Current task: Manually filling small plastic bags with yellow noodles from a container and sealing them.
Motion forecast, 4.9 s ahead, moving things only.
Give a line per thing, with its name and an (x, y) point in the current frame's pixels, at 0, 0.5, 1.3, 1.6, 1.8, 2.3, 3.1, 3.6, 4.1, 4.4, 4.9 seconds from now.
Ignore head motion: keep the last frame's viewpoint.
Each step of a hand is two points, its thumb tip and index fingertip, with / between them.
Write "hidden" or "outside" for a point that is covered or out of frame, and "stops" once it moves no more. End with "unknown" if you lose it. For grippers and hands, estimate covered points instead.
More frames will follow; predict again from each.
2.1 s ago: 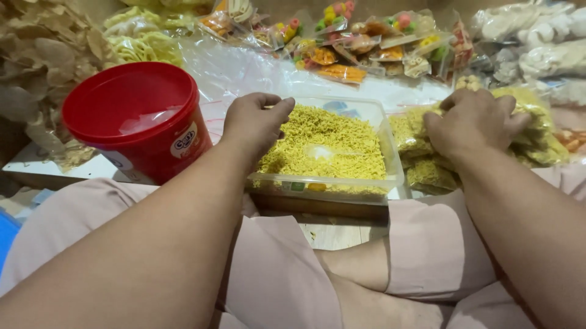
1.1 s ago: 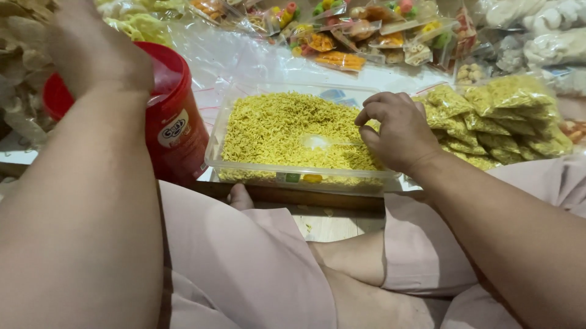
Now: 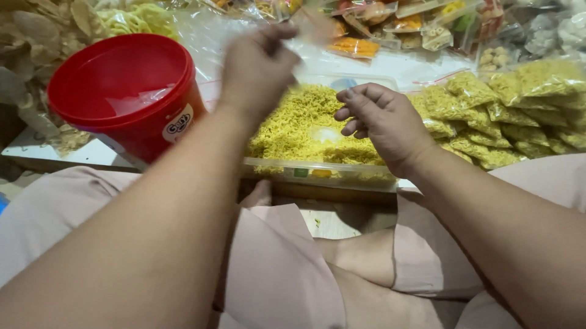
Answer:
small clear zip bag: (311, 27) (329, 116) (316, 117) (317, 123) (321, 127) (310, 120) (298, 122) (291, 123) (303, 122) (316, 123) (293, 111)
clear plastic spoon: (337, 136) (337, 136) (337, 136) (337, 136) (337, 136) (337, 136) (336, 131) (337, 128) (327, 119) (327, 114) (349, 90)
left hand: (294, 68)/(294, 38) (320, 118)/(320, 118) (325, 129)/(307, 125) (323, 132)/(316, 131) (318, 140)/(314, 138) (316, 130)/(308, 119) (282, 148)/(276, 145) (284, 125)/(285, 120) (309, 139)/(289, 126) (322, 143)/(309, 114) (291, 121)/(292, 104)
right hand: (345, 94)/(341, 103) (340, 111)/(338, 105) (325, 120)/(322, 110) (330, 122)/(326, 122) (321, 130)/(322, 133) (343, 94)/(335, 93) (348, 132)/(341, 130) (353, 121)/(346, 122) (346, 113)/(337, 113) (338, 115)/(327, 112) (365, 92)/(355, 92)

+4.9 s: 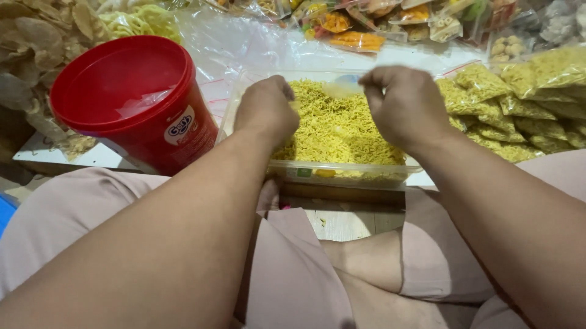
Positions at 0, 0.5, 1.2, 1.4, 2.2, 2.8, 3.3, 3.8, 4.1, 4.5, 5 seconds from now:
small clear zip bag: (294, 110) (299, 125) (316, 120) (316, 112) (291, 113) (309, 118) (297, 105) (331, 111) (333, 106) (327, 105) (330, 112)
clear plastic spoon: (350, 87) (337, 132) (324, 110) (330, 116) (348, 132) (337, 110) (339, 80) (353, 135) stops
left hand: (292, 120)/(292, 103) (288, 135)/(294, 122) (319, 137)/(312, 113) (327, 127)/(322, 108) (299, 117)/(293, 96) (309, 136)/(307, 109) (318, 116)/(306, 82) (325, 88)/(320, 78) (327, 82)/(320, 84) (321, 72)/(318, 76) (330, 88)/(328, 88)
right hand: (367, 88)/(356, 89) (354, 125)/(348, 127) (342, 112)/(329, 109) (337, 102)/(324, 106) (365, 121)/(352, 123) (359, 101)/(352, 106) (359, 72)/(351, 72) (342, 89)/(343, 91) (345, 84)/(344, 85) (344, 82)/(346, 90) (344, 88)/(348, 91)

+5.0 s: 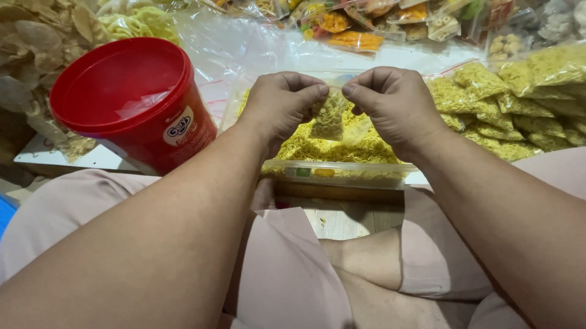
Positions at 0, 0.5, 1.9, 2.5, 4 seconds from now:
small clear zip bag: (329, 113) (329, 118) (326, 126) (321, 113) (504, 73)
left hand: (329, 90)/(326, 90) (332, 93)/(331, 91) (334, 100)/(328, 104) (320, 93)/(310, 97) (167, 47)/(154, 38)
right hand: (343, 89)/(346, 92) (342, 92)/(342, 95) (335, 98)/(336, 106) (316, 134)/(324, 93) (377, 113)/(373, 113)

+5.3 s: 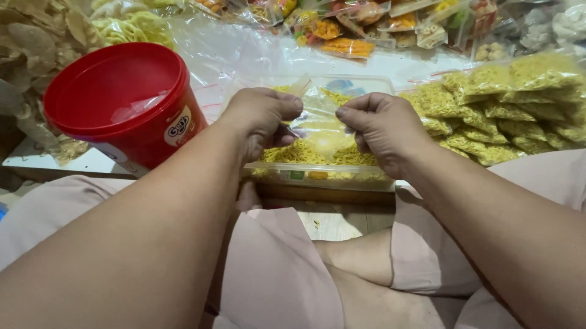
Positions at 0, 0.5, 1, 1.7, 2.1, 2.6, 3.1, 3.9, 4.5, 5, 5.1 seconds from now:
small clear zip bag: (313, 111) (312, 123) (319, 110) (314, 133) (278, 128) (278, 148) (291, 129) (280, 113) (285, 133) (313, 127) (311, 121)
clear plastic spoon: (331, 144) (331, 144) (331, 144) (331, 144) (331, 144) (352, 145) (331, 143) (328, 101) (326, 141) (320, 126) (325, 127)
left hand: (306, 106)/(296, 105) (310, 110)/(285, 85) (308, 122)/(308, 113) (318, 156)/(313, 113) (258, 137)/(268, 123) (262, 155)/(264, 151) (279, 143)/(288, 120) (275, 128)/(280, 108) (273, 142)/(281, 128) (322, 150)/(311, 124) (323, 139)/(314, 117)
right hand: (337, 114)/(343, 111) (336, 121)/(329, 99) (332, 115)/(329, 111) (325, 144)/(317, 147) (366, 133)/(352, 133) (376, 143)/(376, 152) (344, 137)/(347, 148) (351, 110)/(336, 99) (345, 143)/(337, 138) (335, 130)/(326, 131) (331, 122)/(322, 123)

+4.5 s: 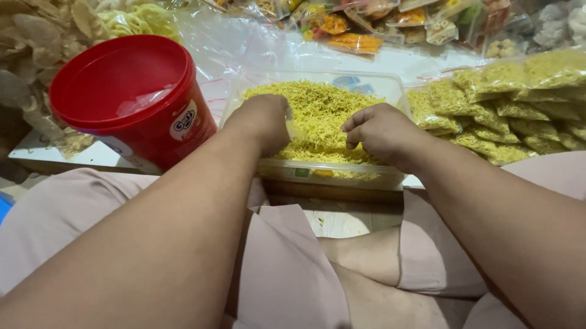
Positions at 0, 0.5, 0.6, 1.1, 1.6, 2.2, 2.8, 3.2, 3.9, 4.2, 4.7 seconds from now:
small clear zip bag: (292, 128) (320, 122) (319, 116) (306, 122) (294, 127) (315, 109) (281, 114) (272, 116) (293, 121) (312, 128) (333, 102)
clear plastic spoon: (335, 137) (330, 121) (334, 122) (354, 125) (336, 137) (325, 108) (357, 120) (340, 133) (332, 75) (355, 132) (355, 132)
left hand: (279, 137)/(288, 123) (330, 145)/(319, 119) (331, 135)/(322, 112) (271, 145)/(274, 139) (284, 142)/(292, 123) (326, 133)/(316, 103) (296, 96)/(284, 68) (283, 101)/(279, 74) (305, 116)/(301, 76) (334, 102)/(309, 59) (320, 98)/(311, 70)
right hand: (353, 139)/(345, 134) (344, 126)/(334, 126) (340, 117)/(331, 119) (380, 129)/(361, 119) (356, 141)/(346, 137) (341, 112)/(329, 112) (380, 122)/(356, 111) (369, 125)/(349, 132) (357, 78)/(342, 72) (340, 97)/(332, 89) (350, 79)/(347, 79)

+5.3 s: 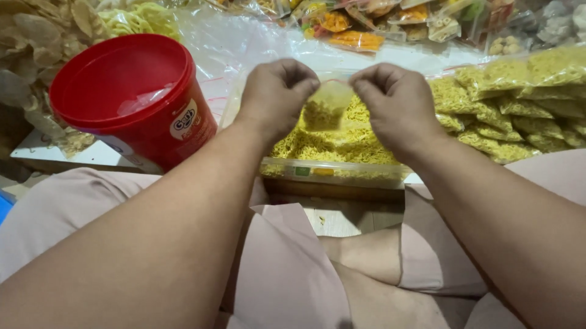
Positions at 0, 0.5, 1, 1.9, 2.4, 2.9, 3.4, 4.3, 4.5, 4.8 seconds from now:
small clear zip bag: (326, 104) (329, 108) (325, 109) (326, 115) (329, 119) (325, 122) (324, 110) (324, 105) (316, 114) (318, 113)
left hand: (316, 84)/(319, 83) (322, 87)/(317, 76) (319, 89)/(318, 93) (328, 100)/(326, 101) (331, 103)/(330, 97) (329, 105)/(330, 103) (322, 89)/(322, 93) (329, 115)/(307, 107) (323, 111)/(307, 109) (322, 99)/(301, 103)
right hand: (355, 80)/(348, 80) (347, 86)/(347, 87) (343, 92)/(344, 88) (338, 97)/(337, 89) (337, 99)/(336, 97) (335, 103)/(332, 97) (338, 90)/(334, 85) (329, 115)/(341, 116) (328, 117)/(340, 113) (326, 117)/(336, 113)

